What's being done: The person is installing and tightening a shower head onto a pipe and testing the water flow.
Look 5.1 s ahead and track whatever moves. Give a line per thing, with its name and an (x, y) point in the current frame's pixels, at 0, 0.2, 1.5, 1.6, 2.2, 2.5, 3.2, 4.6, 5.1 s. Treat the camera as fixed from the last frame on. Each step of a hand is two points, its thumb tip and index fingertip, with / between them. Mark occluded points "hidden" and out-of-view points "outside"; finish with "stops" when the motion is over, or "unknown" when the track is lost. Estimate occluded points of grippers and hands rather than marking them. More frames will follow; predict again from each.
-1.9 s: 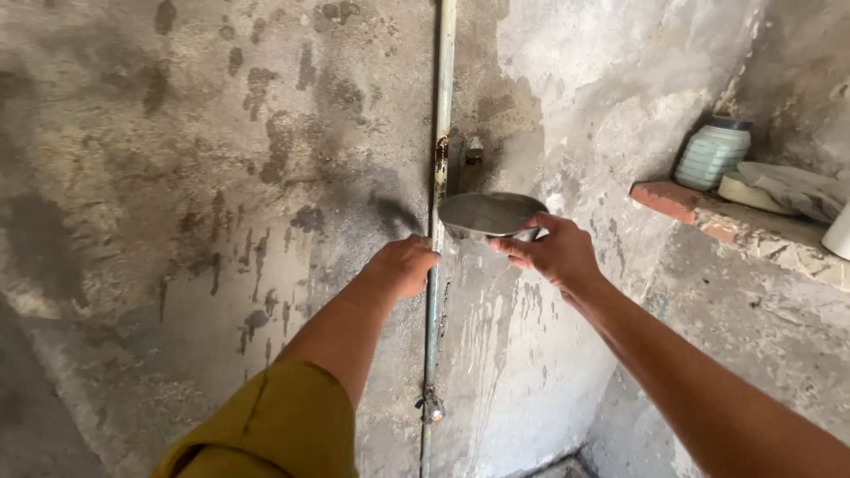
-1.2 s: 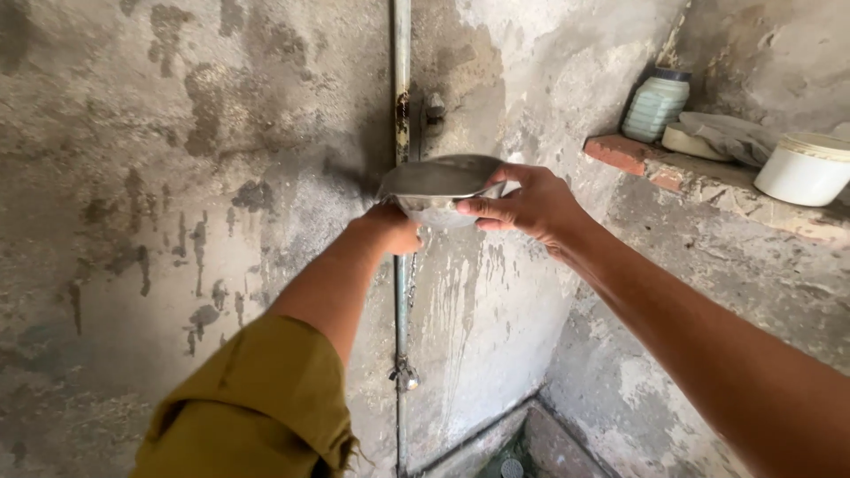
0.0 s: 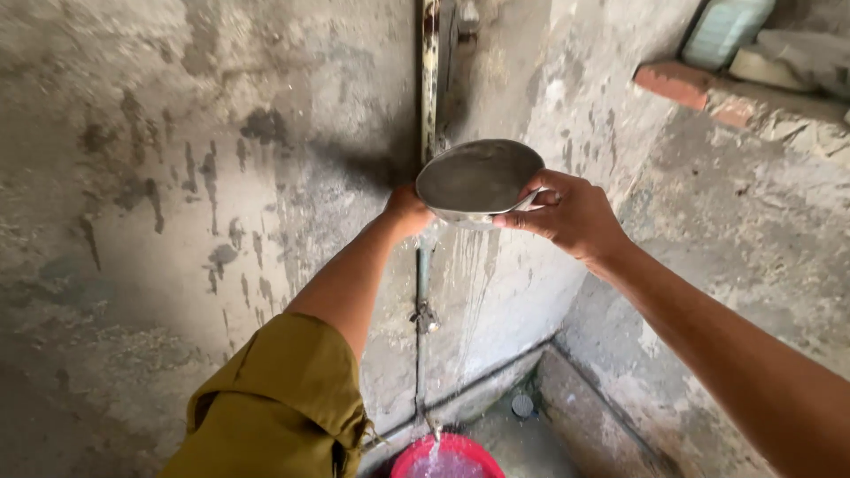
metal bowl: (479, 182) (480, 216) (454, 290) (454, 295) (466, 297) (472, 292) (454, 295) (495, 394) (488, 414)
left hand: (441, 205)/(437, 197) (440, 231)/(437, 224) (416, 311)/(414, 309) (423, 302)/(423, 303) (422, 310)/(427, 306) (441, 302)/(442, 312) (438, 324)/(442, 311) (462, 398)/(458, 398) (463, 415)/(467, 412)
right hand: (503, 220)/(516, 203) (500, 255)/(516, 238) (473, 320)/(486, 309) (474, 323)/(487, 311) (485, 326)/(499, 312) (487, 315)/(501, 293) (471, 326)/(475, 312) (516, 407)/(542, 375) (507, 427)/(513, 417)

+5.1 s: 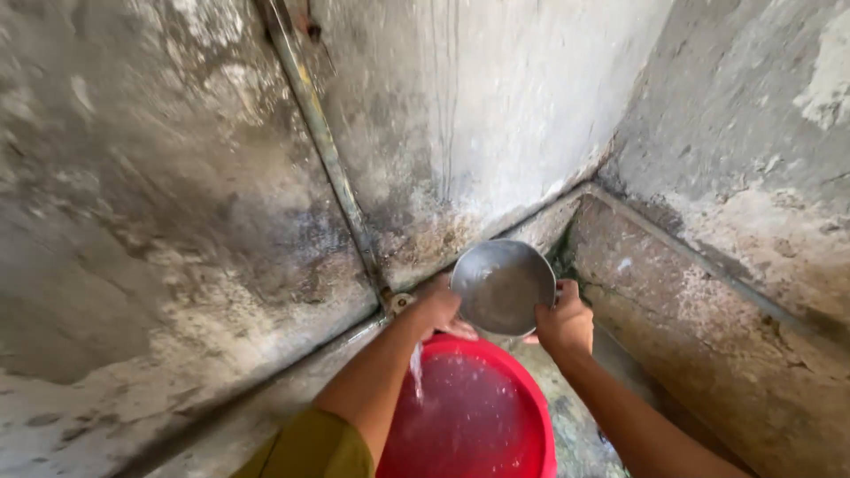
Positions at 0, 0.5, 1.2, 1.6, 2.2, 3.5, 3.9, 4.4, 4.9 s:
metal bowl: (503, 287) (504, 357) (502, 391) (503, 346) (505, 264) (478, 197) (464, 214) (425, 216) (384, 275)
left hand: (457, 297)/(466, 294) (462, 384)/(464, 367) (483, 376)/(469, 357) (481, 375)/(474, 362) (467, 303)/(462, 295) (415, 270)/(407, 264) (405, 261)/(409, 258) (390, 266)/(392, 261) (358, 296)/(352, 285)
right hand: (542, 303)/(552, 285) (530, 375)/(539, 353) (517, 405)/(524, 382) unknown

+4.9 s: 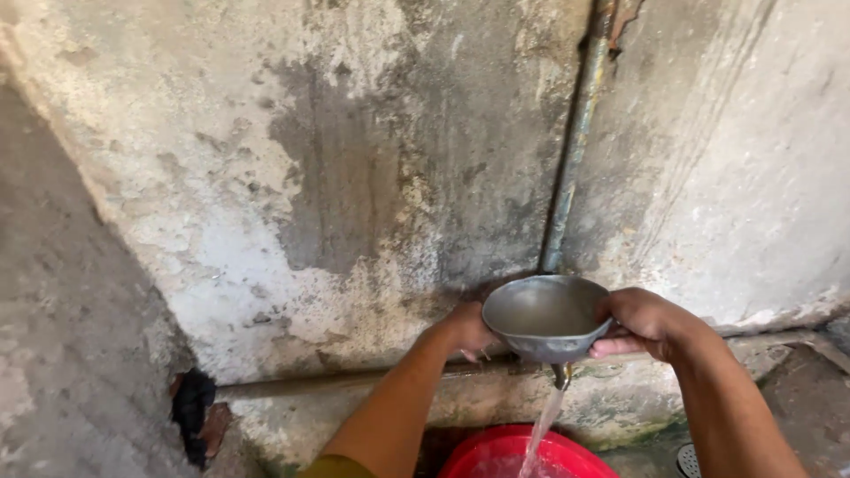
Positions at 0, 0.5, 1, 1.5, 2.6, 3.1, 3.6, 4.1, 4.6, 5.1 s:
metal bowl: (547, 317) (477, 312) (412, 311) (310, 322) (473, 294) (621, 288) (656, 367) (642, 433) hidden hidden
left hand: (505, 333)/(500, 323) (427, 319)/(421, 316) (365, 323)/(373, 315) (287, 324)/(290, 313) (438, 329)/(440, 316) (569, 315)/(570, 323) (607, 378)/(606, 361) (599, 428)/(592, 418) (546, 431)/(539, 425) (581, 415)/(580, 408)
right hand: (601, 311)/(589, 327) (524, 292)/(514, 306) (457, 286)/(448, 301) (353, 281)/(354, 310) (513, 271)/(520, 296) (666, 270)/(683, 278) (707, 367)/(713, 347) (689, 451)/(698, 440) unknown

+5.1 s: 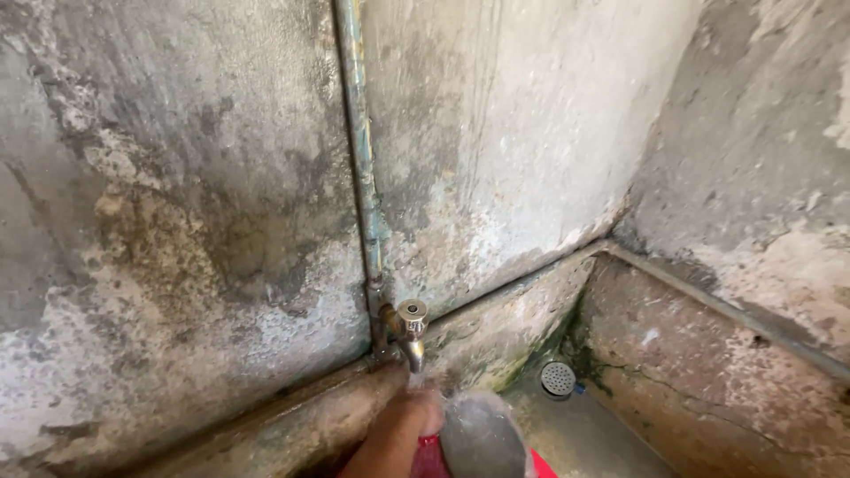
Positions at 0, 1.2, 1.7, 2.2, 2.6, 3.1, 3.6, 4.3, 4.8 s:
metal bowl: hidden (538, 325) (553, 367) (556, 278) (537, 364) (495, 475) outside outside (530, 407)
left hand: (445, 396)/(444, 386) (481, 345)/(478, 339) (517, 293)/(508, 297) (511, 261)/(499, 259) (520, 328)/(505, 324) (481, 436)/(474, 413) outside outside/(462, 461) (506, 372)/(494, 350)

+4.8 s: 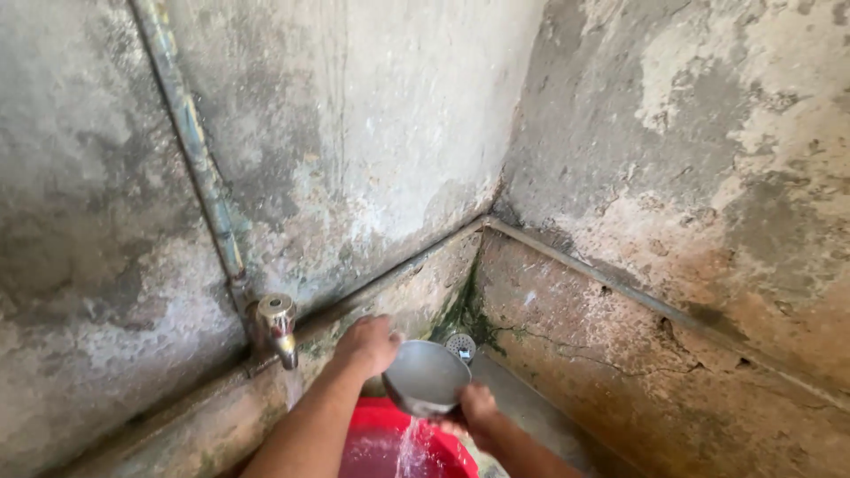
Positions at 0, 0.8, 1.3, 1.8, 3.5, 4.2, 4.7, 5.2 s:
metal bowl: (426, 377) (516, 297) (605, 279) (516, 322) (378, 413) (377, 244) (316, 232) (270, 234)
left hand: (397, 346)/(386, 328) (494, 259)/(475, 246) (512, 273)/(491, 260) (477, 298)/(458, 285) (359, 368)/(357, 352) (313, 304)/(295, 289) (327, 304)/(295, 292) (310, 296)/(301, 286)
right hand: (463, 398)/(449, 397) (546, 304)/(531, 314) (630, 293)/(613, 301) (539, 316)/(528, 323) (430, 394)/(437, 402) (428, 234)/(425, 245) (372, 215)/(385, 212) (332, 209)/(345, 194)

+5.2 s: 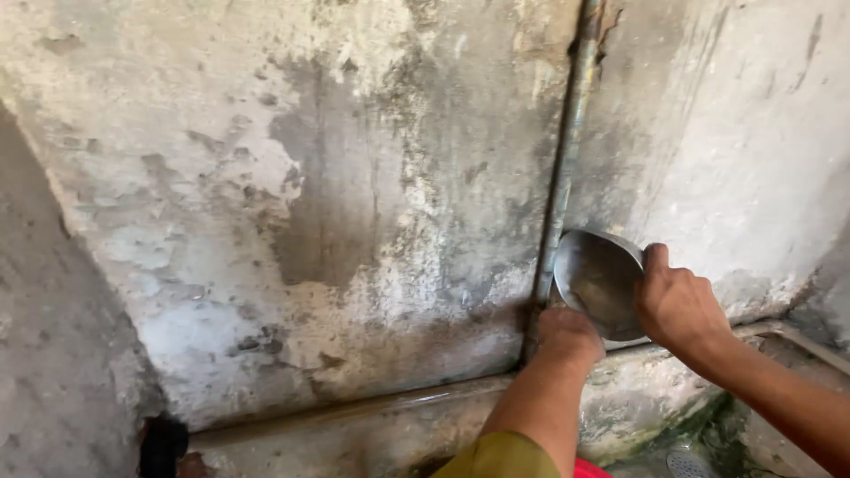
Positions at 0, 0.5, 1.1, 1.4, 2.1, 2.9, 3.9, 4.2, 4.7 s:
metal bowl: (600, 284) (628, 356) outside stops
left hand: (586, 341)/(574, 330) (601, 376)/(590, 341) (598, 365)/(580, 336) (581, 381)/(566, 359) (536, 387)/(520, 376) (548, 419)/(530, 405) (542, 383)/(540, 375) (548, 413)/(544, 398) (603, 470)/(596, 451)
right hand: (645, 275)/(657, 264) (666, 320)/(664, 338) (599, 357)/(590, 315) (584, 351)/(566, 316) (556, 357)/(557, 340) (545, 331)/(575, 341) (549, 353)/(552, 345) (540, 335)/(563, 349) (601, 378)/(598, 362)

